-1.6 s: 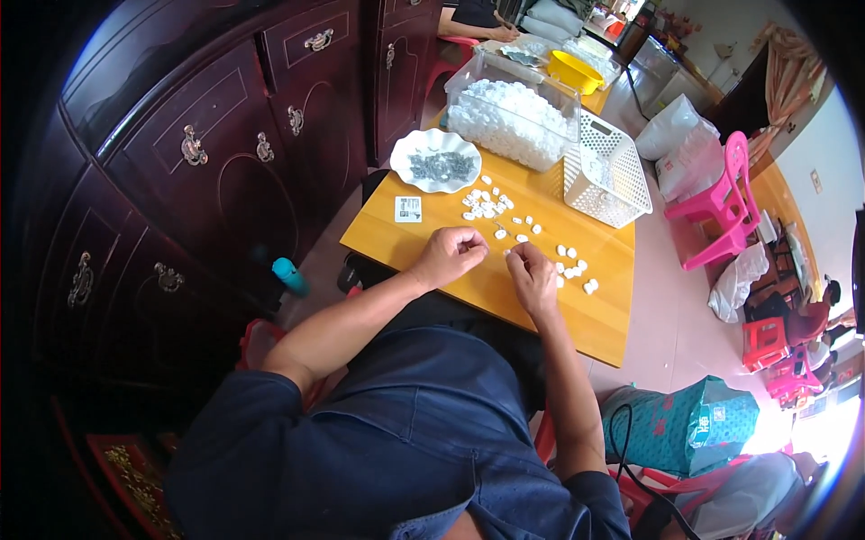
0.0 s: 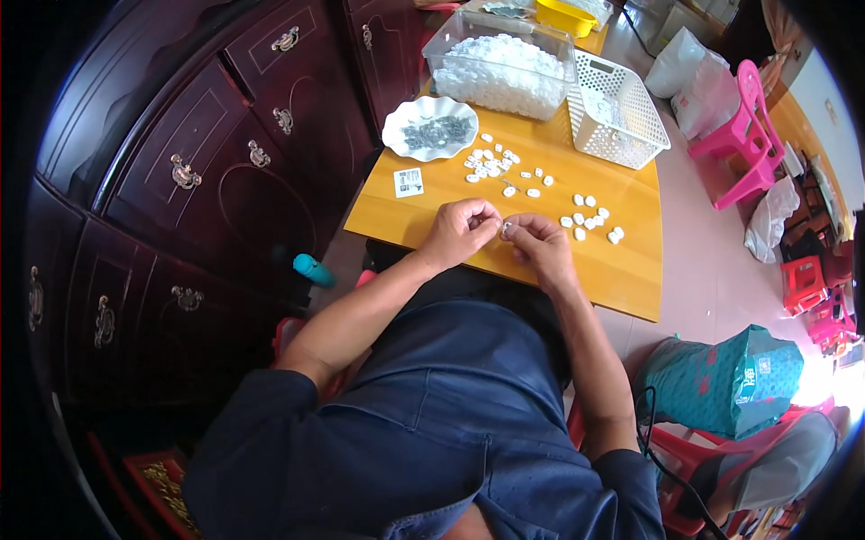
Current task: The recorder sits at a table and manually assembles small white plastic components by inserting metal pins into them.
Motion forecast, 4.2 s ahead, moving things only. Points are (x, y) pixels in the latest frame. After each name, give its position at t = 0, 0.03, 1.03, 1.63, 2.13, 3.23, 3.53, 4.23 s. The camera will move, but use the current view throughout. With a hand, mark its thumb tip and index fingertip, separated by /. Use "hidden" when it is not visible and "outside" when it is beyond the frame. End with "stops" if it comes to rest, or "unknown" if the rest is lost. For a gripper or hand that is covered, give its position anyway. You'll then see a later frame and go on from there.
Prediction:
small white plastic base piece: (507, 228) (507, 229) (514, 222) (516, 219) (538, 205) (507, 217) (503, 220) (499, 221)
small white plastic cap: hidden hidden hidden (470, 178) (532, 253) (490, 208) (494, 212) (499, 217)
left hand: (497, 221)/(495, 225) (497, 222)/(496, 225) (482, 206)/(483, 192) (471, 181)/(465, 179) (523, 253)/(528, 247) (490, 211)/(493, 201) (490, 217)/(495, 205) (497, 231)/(509, 209)
right hand: (510, 229)/(505, 228) (511, 229)/(506, 227) (516, 222)/(515, 220) (517, 219)/(517, 219) (540, 206)/(537, 205) (512, 218)/(510, 215) (506, 223)/(504, 218) (505, 221)/(499, 223)

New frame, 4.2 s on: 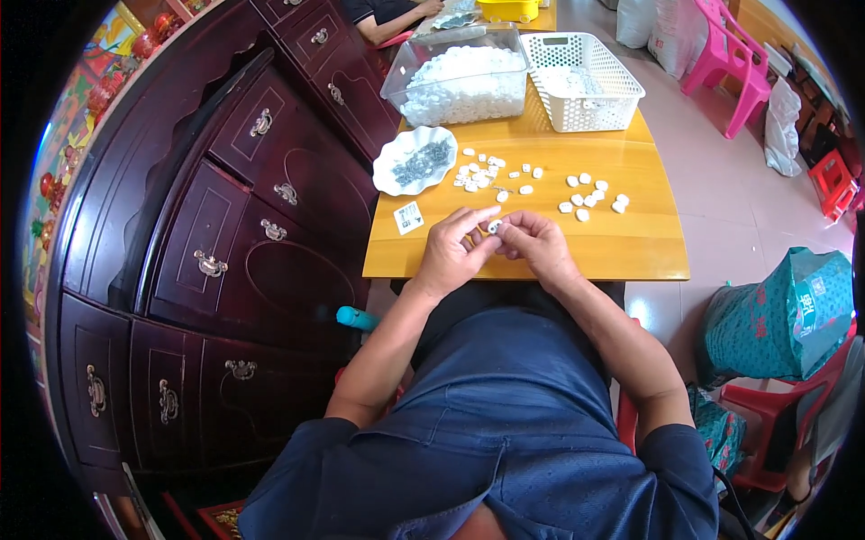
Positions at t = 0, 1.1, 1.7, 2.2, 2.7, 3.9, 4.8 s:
left hand: (495, 240)/(498, 216) (496, 239)/(495, 222) (472, 205)/(471, 183) (470, 203)/(472, 187) (483, 215)/(479, 209) (507, 205)/(508, 198) (518, 195)/(514, 191)
right hand: (501, 227)/(497, 231) (500, 226)/(493, 240) (571, 208)/(577, 216) (585, 204)/(595, 202) (566, 205)/(568, 199) (533, 210)/(534, 213) (542, 204)/(544, 208)

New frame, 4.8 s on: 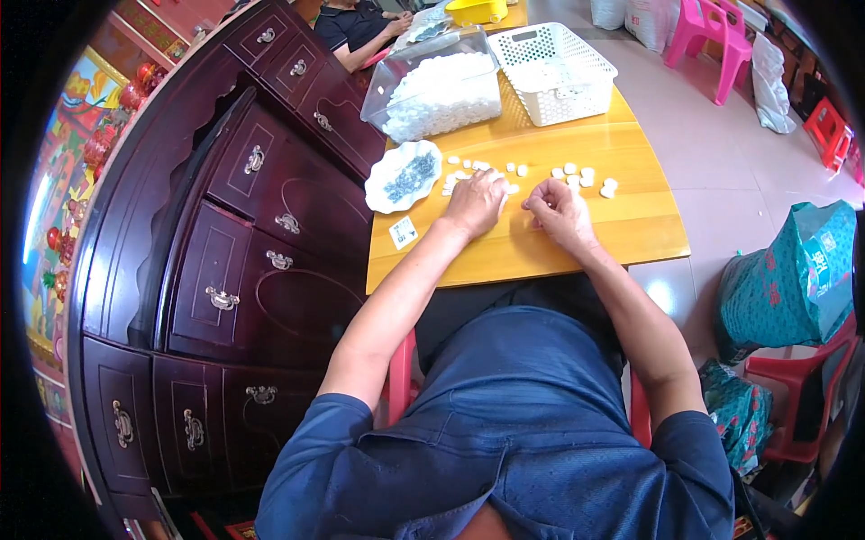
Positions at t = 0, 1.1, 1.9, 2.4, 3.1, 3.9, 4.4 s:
small white plastic base piece: (526, 205) (511, 239) (511, 239) (511, 239) (511, 239) hidden hidden
left hand: (506, 195)/(502, 192) (497, 229)/(494, 226) (497, 233)/(494, 232) (495, 233)/(495, 237) (493, 232)/(493, 234) (486, 222)/(487, 226) (486, 223)/(487, 226)
right hand: (530, 200)/(533, 204) (506, 225)/(504, 234) (508, 228)/(509, 233) (506, 234)/(506, 237) (503, 221)/(504, 226) (532, 180)/(537, 181) (528, 164)/(533, 165)

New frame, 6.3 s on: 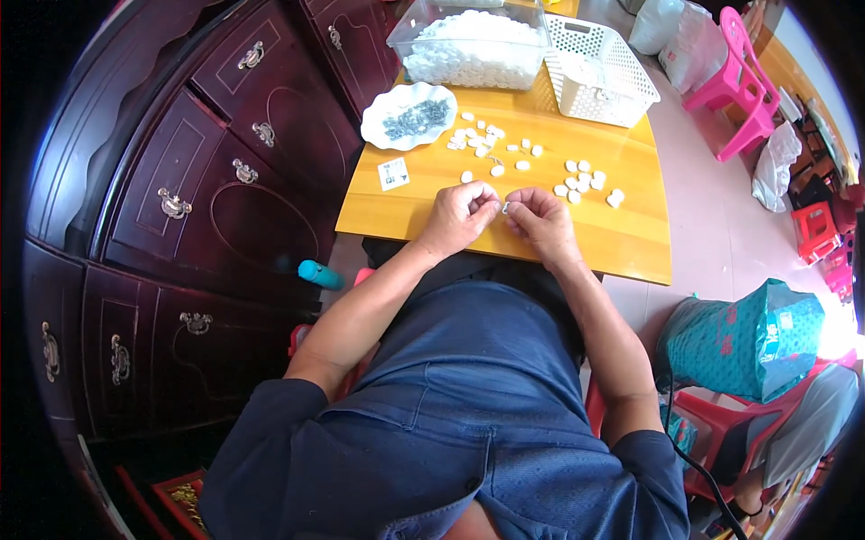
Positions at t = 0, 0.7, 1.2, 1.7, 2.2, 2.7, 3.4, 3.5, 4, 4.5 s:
small white plastic cap: (466, 177) (466, 177) (464, 176) (468, 180) (485, 195) (487, 196) (479, 191) (481, 189) (482, 191) (489, 195)
left hand: (496, 204)/(492, 205) (490, 198)/(491, 195) (464, 176)/(464, 167) (469, 182)/(468, 175) (484, 197)/(489, 190) (483, 204)/(491, 189) (481, 191)/(485, 183) (481, 191)/(485, 184) (483, 197)/(487, 186) (487, 203)/(494, 187)

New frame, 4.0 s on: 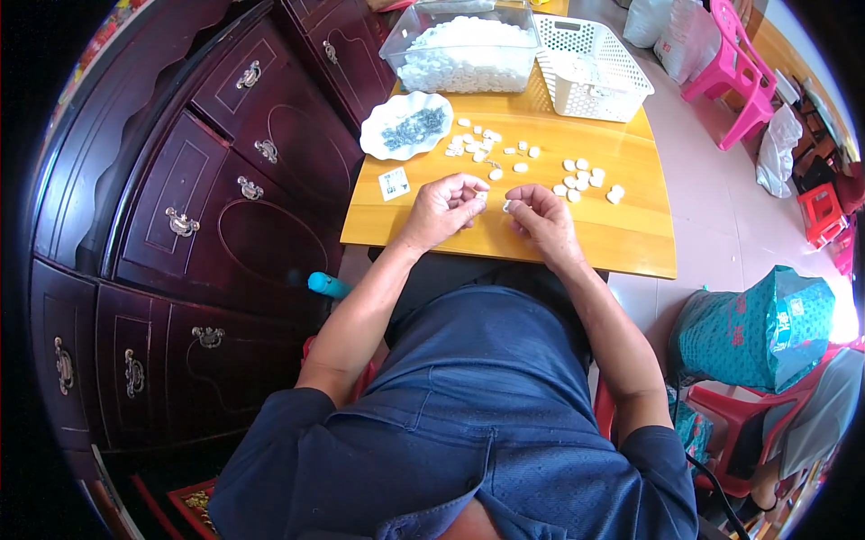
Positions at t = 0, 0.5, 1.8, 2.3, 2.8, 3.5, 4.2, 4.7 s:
small white plastic cap: (481, 196) (488, 200) (493, 207) stops
left hand: (483, 202)/(486, 190) (487, 207)/(493, 191) (492, 212)/(498, 197) (494, 215)/(500, 199) (505, 223)/(501, 193) (505, 214)/(504, 201) (502, 213)/(499, 195) (500, 214)/(497, 200)

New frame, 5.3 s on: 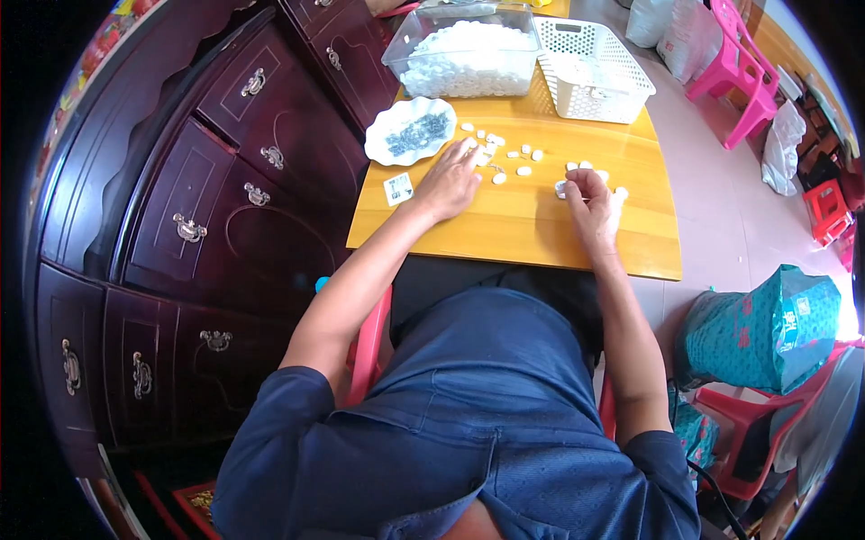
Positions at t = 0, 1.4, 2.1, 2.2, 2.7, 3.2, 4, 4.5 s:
left hand: (476, 172)/(475, 145) (476, 185)/(478, 176) (492, 162)/(485, 167) (494, 160)/(488, 165) (486, 173)/(479, 173) (505, 211)/(497, 204) (483, 190)/(481, 192) (453, 177)/(452, 175)
right hand: (570, 182)/(570, 178) (571, 190)/(574, 189) (558, 192)/(559, 189) (557, 193)/(558, 190) (537, 200)/(537, 196) (514, 208)/(512, 224) (520, 206)/(521, 211) (503, 189)/(503, 187)

